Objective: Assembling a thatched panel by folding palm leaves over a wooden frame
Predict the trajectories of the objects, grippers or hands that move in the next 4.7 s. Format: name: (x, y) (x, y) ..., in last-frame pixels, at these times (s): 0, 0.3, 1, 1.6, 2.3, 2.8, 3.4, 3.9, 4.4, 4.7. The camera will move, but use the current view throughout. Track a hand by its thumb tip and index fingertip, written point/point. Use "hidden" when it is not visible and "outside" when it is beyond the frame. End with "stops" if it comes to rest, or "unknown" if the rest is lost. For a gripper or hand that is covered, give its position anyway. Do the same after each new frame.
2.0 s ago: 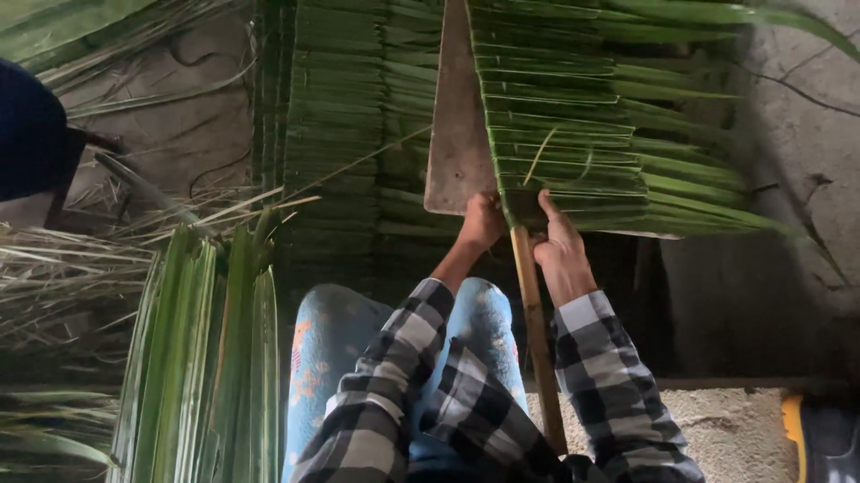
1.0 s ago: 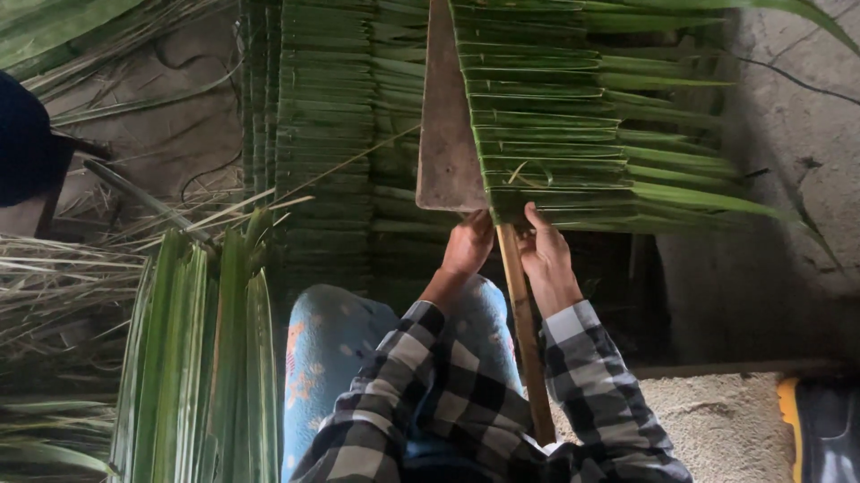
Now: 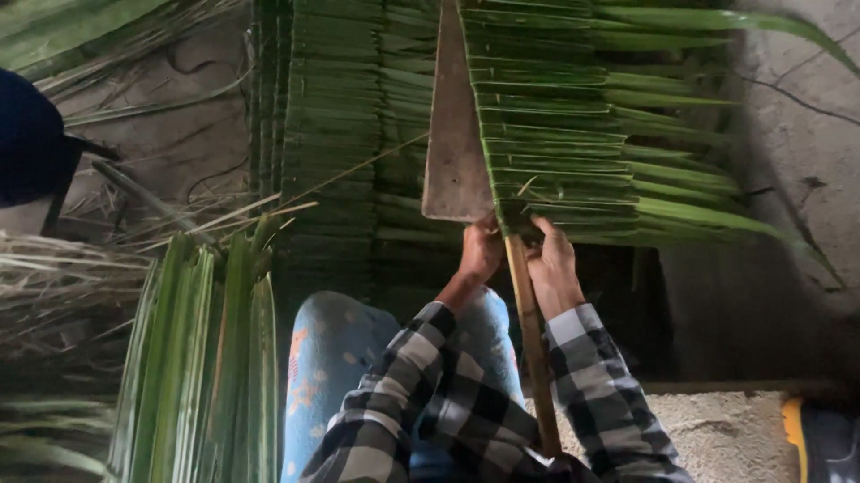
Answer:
left hand: (509, 227)/(508, 220) (514, 224)/(508, 214) (541, 224)/(545, 224) (580, 381)/(578, 375) (589, 315)/(586, 246) (274, 361)/(257, 351) (278, 347)/(273, 351) (292, 355)/(287, 353) (323, 364)/(319, 366) (294, 351)/(261, 343)
right hand: (526, 208)/(536, 222) (526, 227)/(536, 217) (527, 225)/(523, 212) (544, 182)/(514, 197) (559, 208)/(529, 222) (622, 231)/(609, 227) (331, 300)/(324, 293) (341, 278)/(338, 268) (341, 288)/(352, 251) (335, 295)/(341, 262)

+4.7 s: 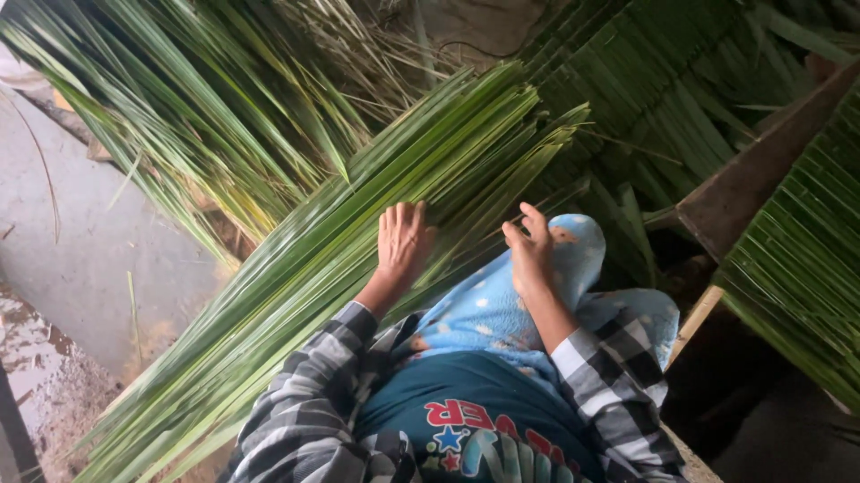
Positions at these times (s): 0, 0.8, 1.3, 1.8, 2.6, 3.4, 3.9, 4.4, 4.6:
long green palm leaf: hidden hidden hidden hidden hidden hidden (373, 165) (349, 173) (377, 193)
left hand: (431, 230)/(423, 204) (404, 192)/(403, 190) (397, 201)/(397, 193) (420, 189)/(415, 182) (394, 175)/(387, 168) (388, 151)/(390, 156) (400, 171)/(397, 167) (389, 129)/(387, 122) (425, 158)/(428, 151)
right hand: (506, 222)/(527, 204) (505, 224)/(514, 209) (507, 222)/(514, 206) (506, 217)/(512, 203) (510, 217)/(515, 204) (509, 216)/(514, 203) (507, 218)/(511, 204) (509, 220)/(510, 207) (525, 206)/(511, 204)

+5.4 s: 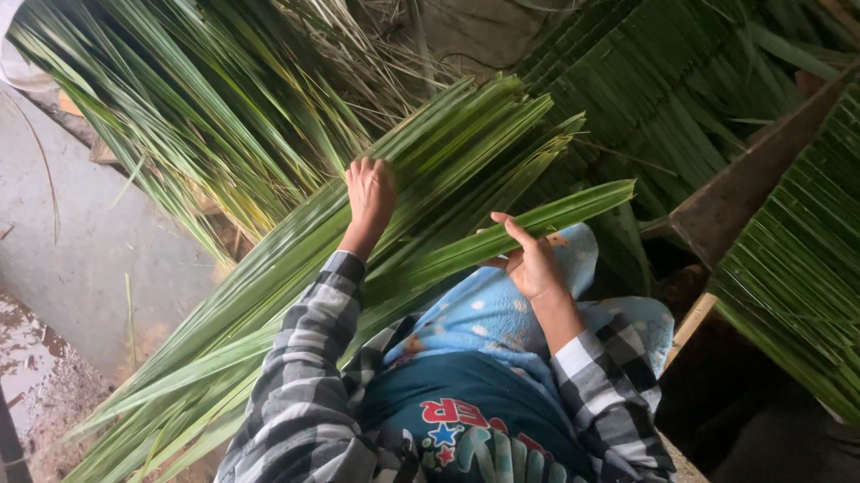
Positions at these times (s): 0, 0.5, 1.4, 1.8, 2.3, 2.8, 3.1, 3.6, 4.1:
long green palm leaf: (417, 274) (417, 274) (455, 309) (451, 313) (443, 305) (434, 298) (435, 293) (446, 279) hidden
long green palm leaf: (352, 195) (344, 186) (459, 304) (455, 308) (448, 300) (438, 294) (439, 290) (449, 275) hidden
long green palm leaf: hidden hidden hidden hidden (417, 239) (431, 225) (450, 238) (465, 243) (472, 247)
left hand: (392, 175)/(386, 171) (386, 151)/(387, 136) (459, 248)/(455, 248) (468, 266)/(464, 247) (460, 243)/(449, 230) (447, 196)/(447, 183) (469, 204)/(470, 192) (488, 244)/(490, 228) (480, 249)/(474, 236)
right hand: (508, 222)/(496, 215) (503, 224)/(493, 215) (529, 276)/(518, 261) (523, 272)/(516, 256) (515, 263)/(503, 245) (501, 254)/(497, 228) (497, 249)/(493, 223) (502, 231)/(504, 229) (501, 228)/(499, 219)

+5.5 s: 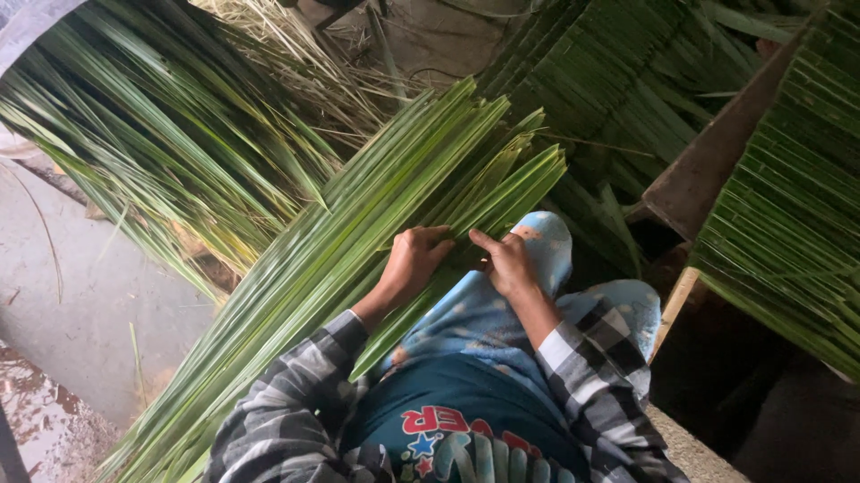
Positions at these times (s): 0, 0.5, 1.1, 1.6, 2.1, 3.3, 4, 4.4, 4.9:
long green palm leaf: (450, 252) (471, 191) (727, 330) (648, 301) (632, 311) (629, 294) (646, 312) (669, 347) (682, 340)
left hand: (452, 246)/(451, 232) (550, 224)/(568, 180) (585, 309)/(598, 283) (621, 295)/(645, 268) (613, 313)/(643, 300) (626, 288)/(626, 284) (626, 282)/(613, 286) (625, 287)/(609, 286) (630, 295)/(607, 284)
right hand: (472, 233)/(476, 232) (647, 237)/(655, 224) (794, 421)/(785, 447) (697, 328)/(693, 349) (651, 336)/(668, 332) (662, 299)/(657, 308) (637, 296)/(633, 304) (641, 303)/(626, 322) (725, 332)/(696, 329)

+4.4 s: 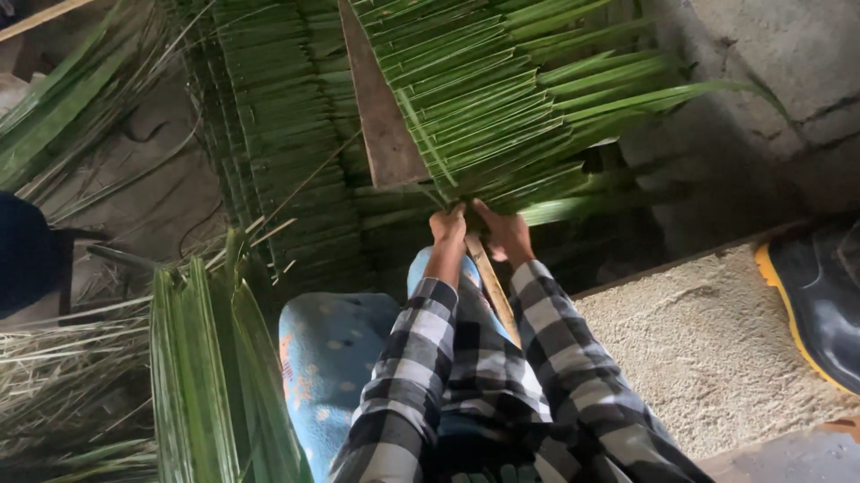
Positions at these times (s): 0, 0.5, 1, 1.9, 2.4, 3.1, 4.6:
long green palm leaf: (531, 208) (529, 196) (533, 215) (528, 198) (530, 192) (516, 182) (513, 175)
left hand: (461, 205)/(456, 212) (473, 203)/(457, 209) (460, 200)/(463, 204) (455, 203)/(458, 205) (451, 203)/(458, 204) (436, 194)/(441, 193) (435, 183)/(429, 187)
right hand: (478, 207)/(492, 223) (532, 172)/(523, 185) (531, 193)/(539, 214) (528, 173)/(534, 194) (532, 169)/(537, 194) (516, 156)/(533, 183) (500, 151)/(513, 173)

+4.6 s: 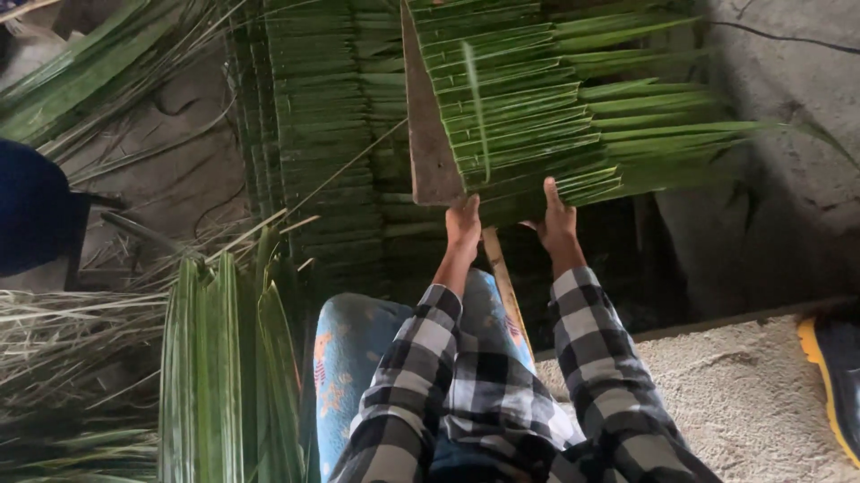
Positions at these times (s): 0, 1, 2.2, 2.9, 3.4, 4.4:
thin green stitching strip: (478, 114) (501, 96) (493, 169) (492, 175) (488, 183) (476, 196)
long green palm leaf: (551, 196) (541, 201) (547, 190) (547, 192) (544, 197) (529, 217)
left hand: (473, 195)/(464, 197) (460, 28)/(523, 6) (486, 167)/(482, 172) (484, 176)/(479, 176) (484, 184)/(479, 187) (445, 247)/(449, 234)
right hand: (543, 172)/(549, 195) (498, 214)/(493, 197) (491, 203)/(495, 188) (494, 182)/(501, 197) (488, 224)/(487, 187) (483, 242)/(478, 200)

